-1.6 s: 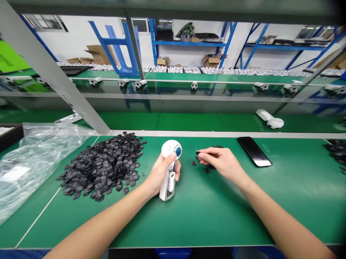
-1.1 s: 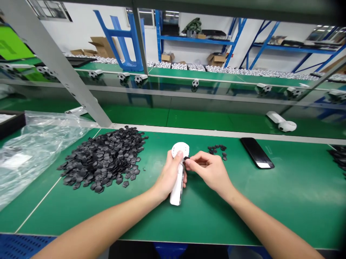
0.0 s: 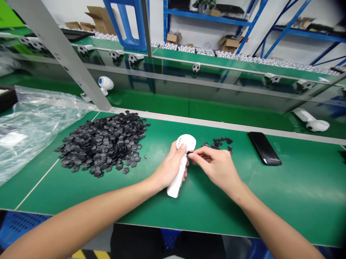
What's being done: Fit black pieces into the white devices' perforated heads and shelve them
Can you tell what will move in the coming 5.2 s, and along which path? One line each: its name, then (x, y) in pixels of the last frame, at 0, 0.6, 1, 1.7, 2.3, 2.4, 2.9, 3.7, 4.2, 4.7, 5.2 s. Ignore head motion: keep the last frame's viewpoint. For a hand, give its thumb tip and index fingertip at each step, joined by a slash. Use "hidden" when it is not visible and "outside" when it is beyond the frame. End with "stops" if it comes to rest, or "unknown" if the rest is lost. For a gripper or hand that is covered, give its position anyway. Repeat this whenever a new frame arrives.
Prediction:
white device with round perforated head: (181, 165) (182, 164) (182, 163) (182, 164) (184, 163) (181, 163) (181, 164) (181, 149) (191, 151) (193, 150) (195, 151)
black pentagon piece: hidden hidden hidden hidden hidden hidden hidden (207, 147) (203, 161) (203, 157) (205, 160)
left hand: (185, 144)/(186, 148) (187, 144)/(187, 147) (188, 142)/(187, 148) (184, 140)/(189, 148) (186, 142)/(189, 148) (185, 140)/(189, 148) (185, 141)/(189, 148) (196, 156)/(187, 140) (205, 172)/(193, 140) (211, 166)/(198, 145) (210, 173)/(199, 148)
right hand: (191, 155)/(191, 159) (191, 154)/(194, 160) (190, 153)/(194, 159) (190, 153)/(193, 136) (195, 148)/(195, 133) (205, 141)/(202, 129) (210, 141)/(203, 143) (207, 152)/(207, 150) (200, 166)/(205, 169) (198, 161)/(211, 169) (199, 166)/(214, 168)

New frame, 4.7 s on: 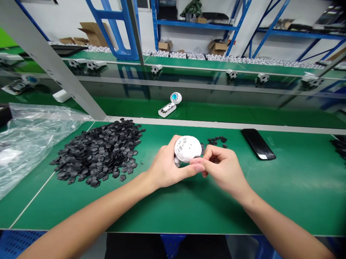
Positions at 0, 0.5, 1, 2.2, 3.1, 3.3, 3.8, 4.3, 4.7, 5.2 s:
white device with round perforated head: (187, 151) (189, 152) (169, 143) (181, 146) (183, 149) (183, 149) (183, 148) (182, 149) (180, 145) (183, 137)
black pentagon piece: (196, 158) (198, 160) (175, 148) hidden hidden hidden hidden hidden hidden hidden
black pentagon piece: hidden hidden hidden (198, 152) (190, 162) (189, 162) (189, 160) (188, 162) hidden hidden
black pentagon piece: hidden hidden hidden hidden hidden hidden hidden (199, 146) (197, 143) (191, 155)
left hand: (204, 166)/(192, 146) (204, 172)/(192, 149) (182, 151)/(173, 134) (188, 161)/(183, 137) (200, 171)/(186, 146) (200, 170)/(186, 146) (195, 166)/(186, 144) (192, 165)/(186, 147) (191, 160)/(185, 142) (188, 163)/(190, 144)
right hand: (192, 162)/(206, 168) (192, 166)/(208, 167) (207, 152)/(204, 151) (200, 156)/(197, 154) (185, 164)/(203, 171) (186, 163)/(205, 170) (195, 152)/(197, 162) (202, 148)/(198, 145) (199, 142)/(196, 144) (191, 158)/(194, 161)

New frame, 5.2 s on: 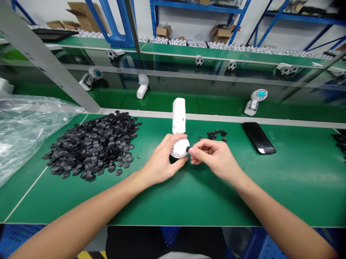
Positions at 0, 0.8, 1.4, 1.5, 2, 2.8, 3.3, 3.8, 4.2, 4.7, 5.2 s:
white device with round perforated head: (180, 131) (183, 133) (185, 138) (185, 138) (183, 133) (179, 133) (180, 133) (188, 140) (179, 146) stops
black pentagon piece: (188, 150) (185, 158) (186, 161) (187, 159) hidden hidden hidden hidden hidden hidden hidden
black pentagon piece: hidden hidden hidden hidden (201, 140) (201, 142) (189, 151) (194, 152) (191, 151) (189, 152) (189, 155)
left hand: (185, 157)/(187, 138) (195, 170)/(189, 147) (195, 171)/(190, 151) (194, 165)/(190, 149) (186, 157)/(177, 124) (184, 151)/(179, 128) (184, 156)/(179, 128) (185, 165)/(182, 132) (180, 162)/(180, 143) (186, 157)/(185, 154) (185, 156)/(187, 157)
right hand: (188, 153)/(191, 155) (182, 161)/(190, 164) (182, 164)/(193, 166) (187, 158)/(192, 161) (204, 141)/(205, 143) (200, 140)/(202, 143) (192, 155)/(188, 151) (191, 157)/(194, 160) (193, 150)/(194, 160) (190, 154)/(191, 162) (190, 155)/(192, 162)

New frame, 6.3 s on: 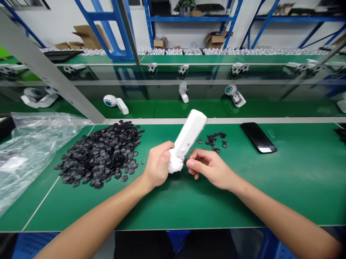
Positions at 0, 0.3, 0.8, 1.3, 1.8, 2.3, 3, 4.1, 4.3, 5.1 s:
white device with round perforated head: (184, 143) (194, 150) (196, 152) (187, 134) (196, 92) (226, 98) stops
white device with round perforated head: (116, 104) (116, 104) (116, 104) (116, 104) (116, 104) (161, 101) (163, 95) (156, 130) (159, 137) (179, 166)
black pentagon piece: (186, 161) (183, 167) (182, 170) (184, 149) hidden hidden hidden hidden hidden hidden
black pentagon piece: hidden hidden hidden hidden hidden hidden hidden hidden (195, 145) (186, 151)
left hand: (172, 150)/(178, 158) (175, 157)/(182, 157) (174, 160)/(181, 162) (175, 137)/(182, 148) (181, 97)/(172, 99) (157, 100)/(146, 92) (156, 104)/(148, 98) (166, 126)/(167, 130) (159, 125)/(174, 134) (185, 141)/(184, 142)
right hand: (186, 163)/(190, 169) (183, 169)/(183, 170) (180, 171)/(181, 171) (186, 153)/(188, 160) (213, 130)/(208, 133) (197, 143)/(198, 144) (201, 141)/(196, 144) (198, 146)/(192, 143) (197, 147)/(194, 146) (187, 152)/(190, 157)

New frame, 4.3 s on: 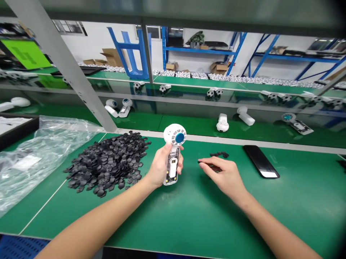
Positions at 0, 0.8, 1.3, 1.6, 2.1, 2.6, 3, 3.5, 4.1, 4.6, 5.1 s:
white device with round perforated head: (174, 154) (186, 181) (187, 181) (188, 182) (188, 181) (189, 182) (188, 184) (192, 184) (194, 164) (195, 164) (199, 169)
black pentagon piece: (200, 163) (191, 168) (192, 168) (192, 167) (192, 167) (194, 168) (194, 169) (194, 169) hidden hidden hidden
black pentagon piece: hidden hidden hidden hidden hidden hidden (211, 154) (212, 153) (202, 169) (201, 169) (206, 177)
left hand: (170, 141)/(181, 150) (191, 158)/(189, 158) (203, 173)/(189, 156) (204, 171)/(190, 157) (201, 167)/(192, 156) (199, 171)/(194, 157) (200, 171)/(194, 157) (201, 172)/(195, 157) (200, 175)/(195, 151) (208, 178)/(194, 152) (213, 182)/(201, 162)
right hand: (202, 165)/(199, 163) (192, 169)/(194, 174) (194, 168)/(199, 170) (196, 168)/(194, 153) (207, 157)/(200, 153) (212, 154)/(211, 154) (211, 154)/(213, 155) (212, 153)/(213, 154) (201, 175)/(203, 177) (198, 171)/(203, 155) (212, 158)/(206, 162)

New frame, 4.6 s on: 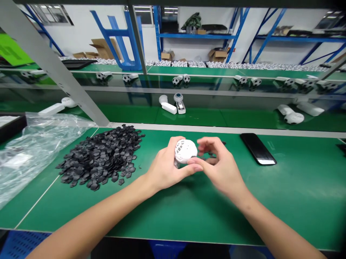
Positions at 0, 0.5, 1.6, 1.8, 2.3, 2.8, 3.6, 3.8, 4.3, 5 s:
white device with round perforated head: (184, 153) (190, 158) (182, 152) (183, 152) (183, 149) (181, 150) (180, 148) (179, 147) (179, 143) (182, 139)
black pentagon piece: (193, 158) (198, 166) hidden hidden hidden hidden hidden hidden hidden hidden
black pentagon piece: hidden hidden (201, 157) (194, 158) (190, 160) (189, 161) (187, 158) (185, 155) (186, 158) hidden
black pentagon piece: hidden hidden hidden hidden hidden hidden (203, 159) (203, 160) (198, 155) (189, 160)
left hand: (200, 168)/(186, 142) (205, 171)/(194, 152) (193, 166)/(186, 143) (192, 167)/(188, 141) (197, 170)/(186, 143) (197, 169)/(187, 145) (191, 160)/(184, 144) (189, 156)/(184, 142) (190, 161)/(184, 143) (186, 165)/(190, 150)
right hand: (189, 160)/(195, 144) (205, 147)/(199, 151) (202, 159)/(203, 160) (195, 161)/(197, 165) (187, 163)/(193, 167) (188, 163)/(198, 169) (206, 158)/(204, 158) (203, 160)/(204, 158) (196, 152)/(198, 157) (188, 164)/(192, 164)

